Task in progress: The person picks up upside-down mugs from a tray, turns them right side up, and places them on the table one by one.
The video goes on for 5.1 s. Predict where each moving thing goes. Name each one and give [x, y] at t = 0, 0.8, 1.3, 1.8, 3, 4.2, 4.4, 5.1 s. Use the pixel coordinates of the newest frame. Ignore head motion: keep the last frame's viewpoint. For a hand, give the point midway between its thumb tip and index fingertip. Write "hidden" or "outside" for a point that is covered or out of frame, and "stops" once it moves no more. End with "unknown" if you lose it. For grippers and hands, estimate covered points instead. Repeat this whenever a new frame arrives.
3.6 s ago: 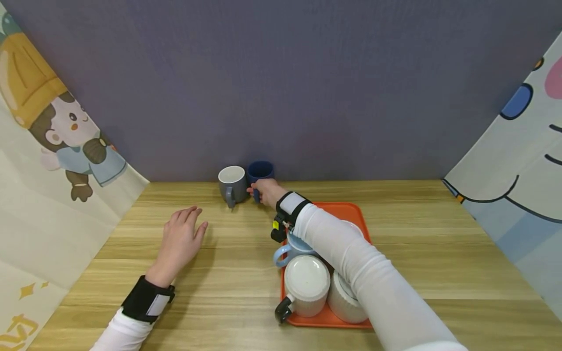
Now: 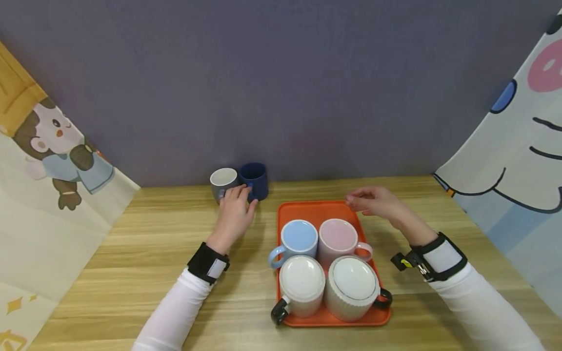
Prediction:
pink mug: [338, 241] [338, 241] [338, 241] [338, 240] [338, 239] [337, 203] [337, 196] [329, 178]
left hand: [255, 195] [269, 193] [277, 194] [277, 195] [274, 193] [279, 184] [283, 182] [297, 173]
right hand: [351, 199] [361, 238] [365, 251] [365, 253] [366, 249] [369, 205] [368, 198] [361, 181]

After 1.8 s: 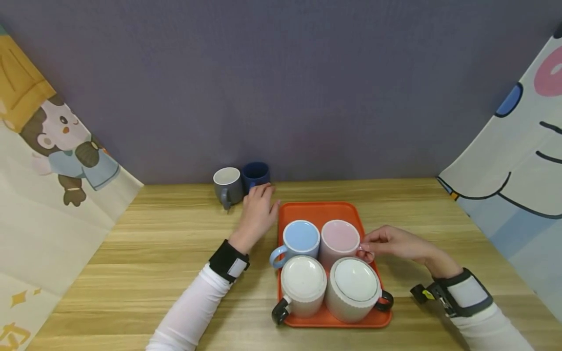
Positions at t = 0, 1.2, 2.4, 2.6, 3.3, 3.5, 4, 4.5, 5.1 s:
pink mug: [340, 242] [339, 241] [339, 205] [339, 198] [332, 179] [330, 174] [330, 162] [331, 147] [330, 142]
left hand: [279, 195] [277, 193] [281, 185] [286, 183] [300, 174] [304, 173] [315, 169] [329, 174] [338, 174]
right hand: [367, 255] [368, 251] [371, 208] [371, 200] [363, 183] [361, 178] [357, 168] [361, 157] [360, 156]

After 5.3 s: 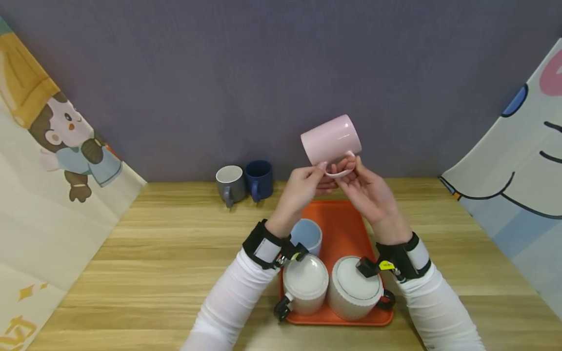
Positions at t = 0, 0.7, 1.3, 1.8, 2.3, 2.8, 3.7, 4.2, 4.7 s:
pink mug: [331, 141] [325, 144] [325, 144] [323, 144] [325, 143] [319, 137] [285, 143] [281, 154] [283, 162]
left hand: [334, 168] [324, 165] [320, 163] [317, 162] [319, 160] [314, 156] [283, 161] [280, 169] [284, 177]
right hand: [358, 156] [347, 162] [344, 166] [338, 168] [336, 171] [339, 170] [362, 171] [368, 185] [376, 195]

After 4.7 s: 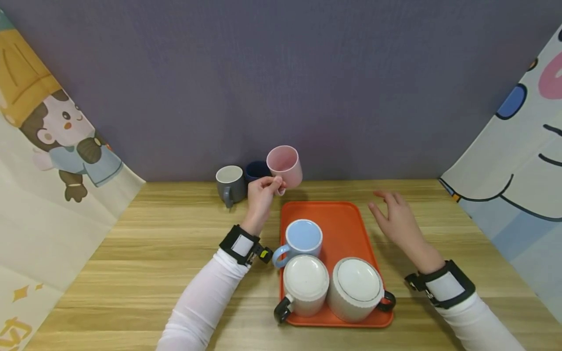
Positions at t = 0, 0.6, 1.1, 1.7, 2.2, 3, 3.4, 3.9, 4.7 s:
pink mug: [284, 166] [288, 172] stops
left hand: [285, 180] [291, 184] [291, 185] [292, 188] [292, 189] [290, 191] [285, 190] [287, 204] [287, 214]
right hand: [377, 200] [387, 209] [397, 211] [406, 213] [415, 215] [419, 215] [414, 214] [399, 209] [379, 197]

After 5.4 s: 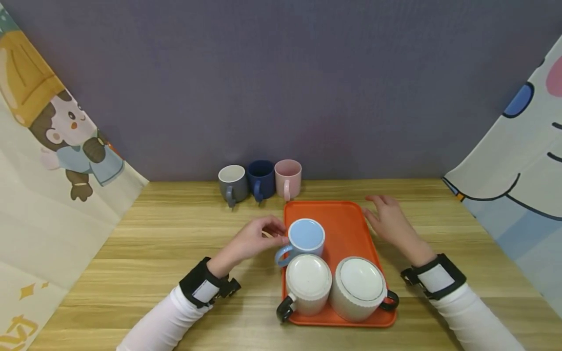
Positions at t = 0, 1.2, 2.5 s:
left hand: [289, 237] [292, 256] unknown
right hand: [369, 205] [349, 201] unknown

